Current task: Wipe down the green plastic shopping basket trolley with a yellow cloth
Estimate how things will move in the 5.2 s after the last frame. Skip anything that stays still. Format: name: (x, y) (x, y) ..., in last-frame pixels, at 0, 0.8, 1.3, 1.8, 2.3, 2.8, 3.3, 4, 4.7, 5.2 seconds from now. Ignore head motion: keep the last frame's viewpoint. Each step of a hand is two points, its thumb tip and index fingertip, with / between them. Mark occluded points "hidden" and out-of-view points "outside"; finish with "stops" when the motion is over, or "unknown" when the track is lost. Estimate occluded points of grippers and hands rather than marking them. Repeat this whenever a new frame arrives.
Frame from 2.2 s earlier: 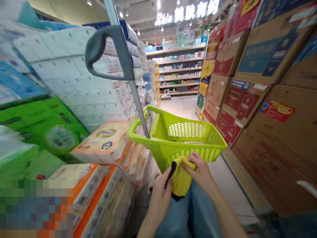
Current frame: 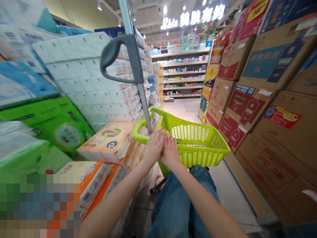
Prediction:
yellow cloth with black edge: (165, 137) (177, 143) (183, 145) (167, 142) (177, 144) (186, 145) (168, 143) (167, 142) (181, 145) (182, 145)
left hand: (162, 140)/(166, 130) (159, 151)/(164, 138) (160, 153)/(164, 139) stops
right hand: (161, 152)/(164, 134) (180, 153)/(176, 137) (189, 157)/(183, 141) (170, 152)/(165, 137) (181, 157)/(177, 140) (191, 159)/(186, 142) (172, 155)/(167, 139) (170, 152)/(165, 137) (185, 158)/(180, 141) (190, 160)/(183, 141)

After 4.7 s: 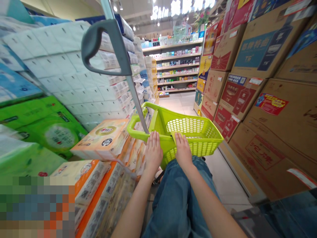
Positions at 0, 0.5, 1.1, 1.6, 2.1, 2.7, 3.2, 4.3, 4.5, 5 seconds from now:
yellow cloth with black edge: (176, 138) (177, 138) (163, 136) (184, 138) (170, 137) (161, 135) (188, 139) (177, 138) (164, 136) (186, 139)
left hand: (158, 147)/(158, 133) (158, 147)/(158, 133) (158, 145)/(158, 132) (159, 146)/(158, 132) (159, 146)/(158, 132) (158, 145)/(158, 132) (159, 147)/(158, 132) (163, 142)/(158, 131) stops
right hand: (181, 149)/(176, 133) (185, 150)/(178, 133) (167, 147)/(161, 131) (188, 149)/(184, 133) (177, 149)/(170, 132) (168, 147)/(162, 131) (193, 150)/(188, 134) (182, 149)/(178, 133) (168, 145)/(164, 132) (193, 150)/(187, 135)

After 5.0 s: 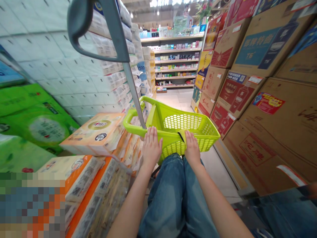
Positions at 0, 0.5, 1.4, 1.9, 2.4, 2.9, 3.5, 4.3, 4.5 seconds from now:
yellow cloth with black edge: (184, 136) (162, 131) (165, 132) (171, 133) (179, 134) (159, 130) (179, 134) (181, 134) (161, 131)
right hand: (191, 147)/(186, 131) (166, 142)/(161, 127) (172, 143)/(165, 128) (176, 143)/(171, 129) (186, 145)/(180, 130) (164, 141)/(159, 127) (182, 144)/(179, 129) (184, 144)/(180, 131) (166, 141)/(161, 128)

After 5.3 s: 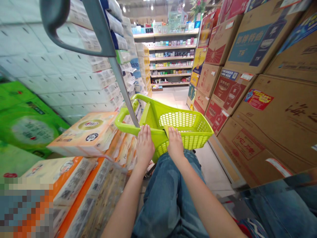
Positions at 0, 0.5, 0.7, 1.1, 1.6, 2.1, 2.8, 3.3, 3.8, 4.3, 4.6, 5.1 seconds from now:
yellow cloth with black edge: (169, 132) (170, 132) (181, 133) (154, 129) (181, 133) (177, 132) (196, 135) (172, 133) (186, 134) (173, 132) (196, 133) (174, 133)
green plastic shopping basket trolley: (166, 129) (166, 129) (167, 129) (168, 129) (167, 128) (165, 129) (159, 128) (157, 129) stops
left hand: (149, 139)/(149, 125) (149, 140)/(149, 125) (149, 140)/(149, 125) (150, 139)/(149, 125) (152, 140)/(149, 125) (171, 141)/(172, 128) (159, 139)/(163, 129) (164, 141)/(167, 130) stops
right hand: (172, 142)/(168, 128) (177, 143)/(171, 128) (186, 144)/(182, 128) (158, 139)/(154, 125) (186, 141)/(182, 129) (182, 141)/(177, 128) (204, 145)/(198, 133) (178, 140)/(171, 129) (192, 142)/(187, 130) (179, 138)/(172, 129) (201, 141)/(196, 128) (181, 141)/(174, 129)

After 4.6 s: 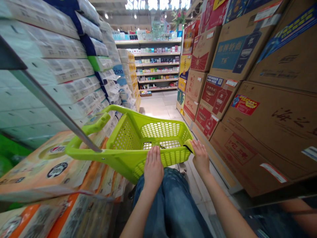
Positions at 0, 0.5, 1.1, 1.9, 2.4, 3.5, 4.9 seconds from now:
yellow cloth with black edge: (190, 145) (167, 149) (161, 149) (161, 149) (187, 145) (163, 149) (188, 145)
right hand: (197, 154)/(190, 140) (175, 158)/(167, 144) (166, 157)/(160, 144) (166, 157)/(160, 144) (193, 156)/(188, 140) (169, 158)/(164, 144) (193, 156)/(188, 140)

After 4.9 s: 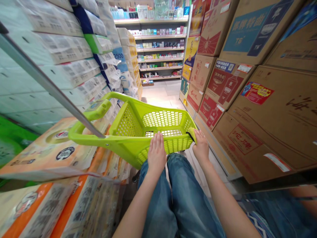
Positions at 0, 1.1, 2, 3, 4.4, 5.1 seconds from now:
yellow cloth with black edge: (192, 134) (165, 137) (165, 138) (166, 138) (192, 134) (184, 136)
right hand: (198, 144)/(193, 129) (172, 146)/(167, 132) (170, 145)/(166, 132) (171, 147)/(165, 133) (197, 145)/(195, 129) (191, 146)/(186, 131)

